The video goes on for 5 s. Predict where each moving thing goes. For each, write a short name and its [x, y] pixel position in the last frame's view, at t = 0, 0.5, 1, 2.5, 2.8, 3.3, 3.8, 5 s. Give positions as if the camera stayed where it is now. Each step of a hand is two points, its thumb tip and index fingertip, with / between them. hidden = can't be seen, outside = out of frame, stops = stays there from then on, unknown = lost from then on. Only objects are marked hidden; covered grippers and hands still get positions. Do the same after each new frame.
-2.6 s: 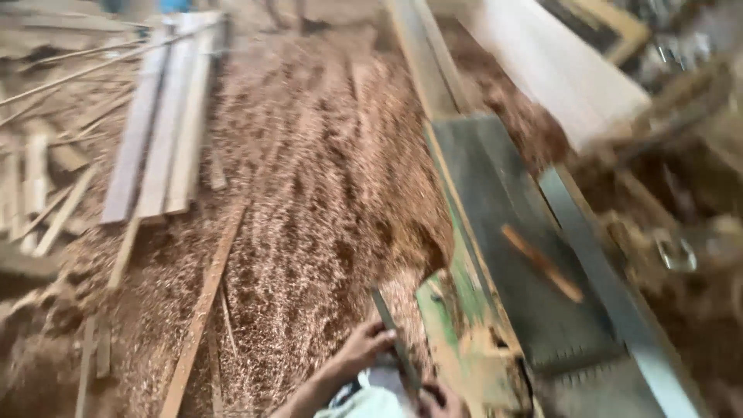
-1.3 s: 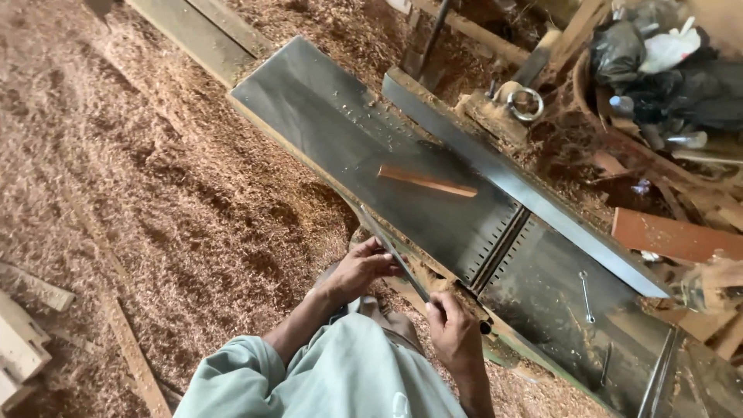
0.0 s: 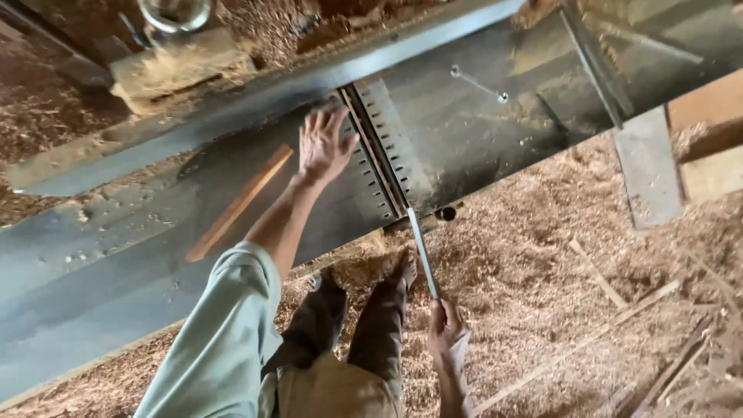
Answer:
long thin steel planer blade: [418, 238] [407, 236] [402, 229] [376, 164] [373, 156] [368, 147] [365, 142] [370, 152]
left hand: [358, 132]/[347, 106] [365, 135]/[351, 106] [366, 137]/[351, 106] [352, 134]/[343, 120] [351, 133]/[343, 122] [353, 134]/[346, 124] [372, 158]/[366, 142] [373, 150]/[369, 149]
right hand: [438, 305]/[435, 303] [429, 300]/[428, 297] [429, 299]/[431, 293] [409, 225]/[409, 222] [403, 214]/[403, 211] [392, 197]/[394, 192] [389, 182]/[388, 179] [387, 180]/[386, 176]

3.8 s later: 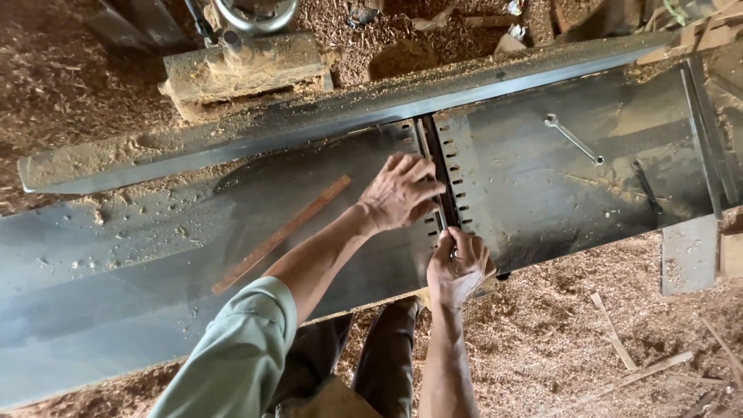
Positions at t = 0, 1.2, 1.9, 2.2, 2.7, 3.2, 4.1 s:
long thin steel planer blade: [433, 186] [433, 195] [435, 206] [437, 211] [439, 205] stops
left hand: [441, 209]/[437, 190] [437, 194]/[432, 191] [439, 187]/[427, 188] [441, 187]/[429, 187] [443, 189]/[440, 176] [434, 174]/[429, 186] [435, 178]/[430, 188]
right hand: [449, 234]/[449, 231] [447, 230]/[447, 226] [459, 240]/[456, 233] [470, 279]/[470, 273] [457, 277]/[459, 275] [456, 276]/[459, 275] [456, 248]/[457, 246]

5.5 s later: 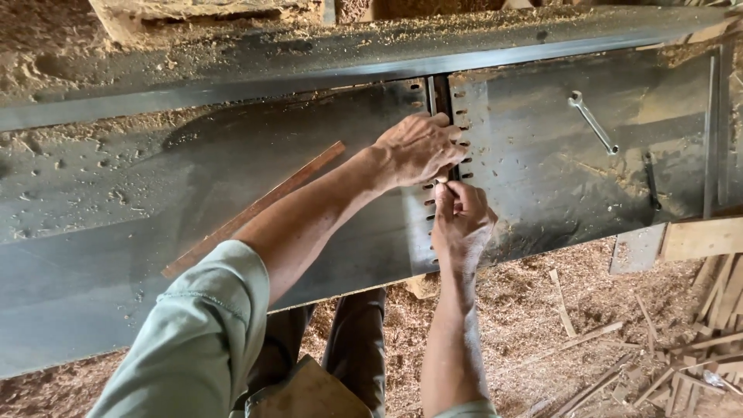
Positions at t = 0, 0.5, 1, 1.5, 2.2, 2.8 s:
left hand: [445, 161]/[436, 165] [441, 173]/[435, 162] [441, 175]/[435, 162] [445, 168]/[434, 162] [433, 112]/[427, 105] [421, 104]/[431, 84]
right hand: [449, 185]/[450, 185] [448, 185]/[449, 188] [447, 184]/[451, 186] [449, 188]/[450, 191] [455, 283]/[456, 277] [449, 265]/[457, 269]

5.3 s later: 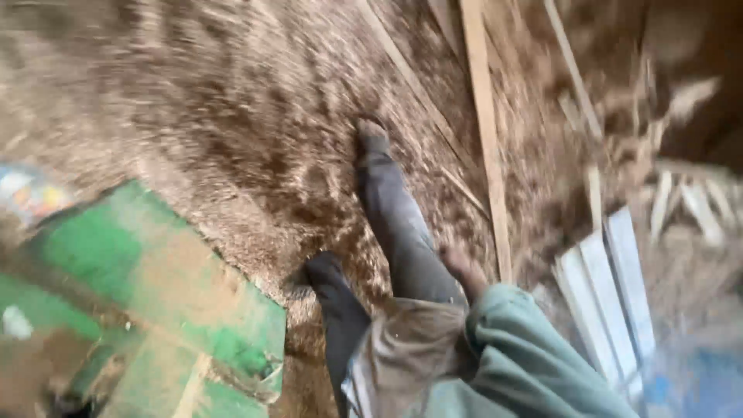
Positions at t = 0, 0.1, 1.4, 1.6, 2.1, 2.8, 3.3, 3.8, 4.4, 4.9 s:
right hand: [439, 254]/[440, 258] [442, 247]/[442, 252] [429, 124]/[429, 127] [407, 103]/[407, 109] [416, 91]/[418, 100] outside outside outside outside outside

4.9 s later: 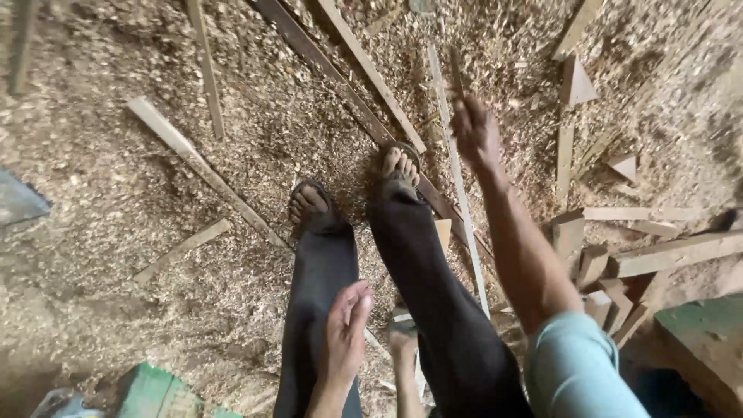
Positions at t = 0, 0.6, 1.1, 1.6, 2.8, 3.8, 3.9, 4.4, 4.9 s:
small thin wooden stick: [459, 84] outside outside hidden outside outside outside outside outside
left hand: [366, 299]/[371, 283] outside outside outside outside outside outside outside outside
right hand: [460, 107]/[453, 106] outside outside outside outside outside outside outside outside

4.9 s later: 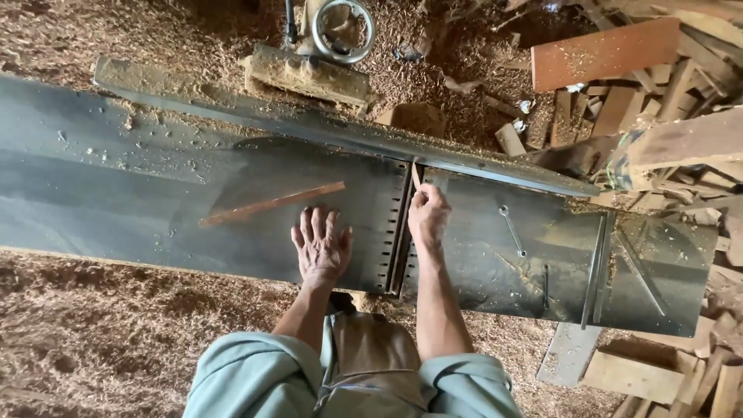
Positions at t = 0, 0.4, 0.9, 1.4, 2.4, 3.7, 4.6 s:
small thin wooden stick: [417, 180] [416, 178] [415, 189] [418, 187] [420, 183] [417, 191] [414, 196]
right hand: [421, 193]/[419, 188] [418, 192]/[415, 187] [421, 198]/[416, 192] [423, 199]/[418, 192] [428, 200]/[423, 192] [427, 199]/[420, 195] [417, 200]/[416, 204]

